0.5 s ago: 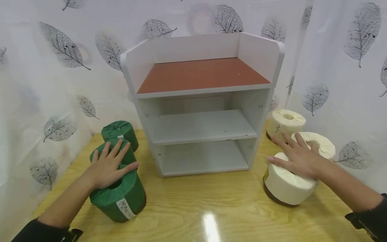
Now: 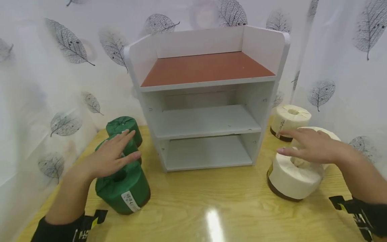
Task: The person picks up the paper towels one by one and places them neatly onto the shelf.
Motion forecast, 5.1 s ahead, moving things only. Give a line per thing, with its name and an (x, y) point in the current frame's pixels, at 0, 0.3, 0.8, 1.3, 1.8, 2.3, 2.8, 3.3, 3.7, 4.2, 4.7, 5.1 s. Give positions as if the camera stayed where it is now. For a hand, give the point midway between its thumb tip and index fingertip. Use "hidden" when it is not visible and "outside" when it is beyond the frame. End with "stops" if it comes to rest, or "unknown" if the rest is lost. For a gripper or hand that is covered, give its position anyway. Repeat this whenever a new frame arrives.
cream paper roll with brown base: (294, 176) (294, 176) (294, 176) (294, 176) (293, 174) (294, 171) (287, 172) (267, 176) (247, 170) (235, 164) stops
left hand: (137, 142) (144, 126) (155, 131) (155, 139) stops
right hand: (279, 140) (290, 126) (281, 149) (277, 163) (279, 163) (280, 160) (274, 162) (256, 167) (236, 161) (225, 156) (225, 160) (234, 159)

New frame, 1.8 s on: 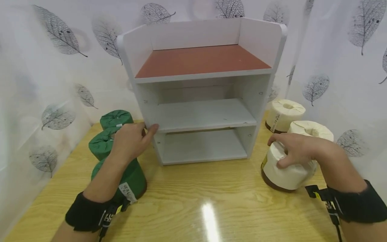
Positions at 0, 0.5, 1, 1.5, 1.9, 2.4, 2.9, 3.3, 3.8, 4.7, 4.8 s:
cream paper roll with brown base: (287, 167) (288, 164) (281, 165) (262, 169) (242, 163) (231, 158) (232, 159) (231, 156) (228, 150) (224, 146) (224, 146)
right hand: (274, 156) (275, 153) (269, 155) (251, 160) (231, 155) (221, 150) (221, 154) (230, 153) (227, 148) stops

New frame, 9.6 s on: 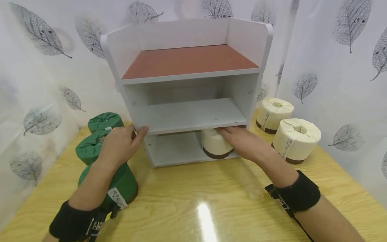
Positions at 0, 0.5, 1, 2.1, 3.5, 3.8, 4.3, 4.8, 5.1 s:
right hand: (223, 132) (217, 134) (225, 133) (222, 133) (224, 134) (222, 133) (216, 137) (232, 137) (262, 120)

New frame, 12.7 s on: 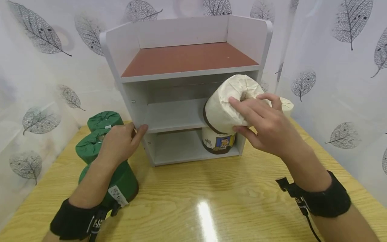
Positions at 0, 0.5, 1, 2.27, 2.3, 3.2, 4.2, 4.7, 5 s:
cream paper roll with brown base: (233, 105) (229, 102) (221, 102) (224, 98) stops
right hand: (231, 115) (224, 108) (214, 94) (224, 88) (226, 88) (237, 85) (241, 84) (236, 85) (235, 84)

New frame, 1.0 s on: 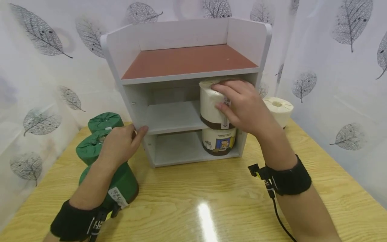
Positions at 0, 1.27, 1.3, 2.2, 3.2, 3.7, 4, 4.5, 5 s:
right hand: (214, 96) (224, 90) (225, 89) (236, 86) (241, 86) (236, 87) (235, 86) (235, 86) (231, 87)

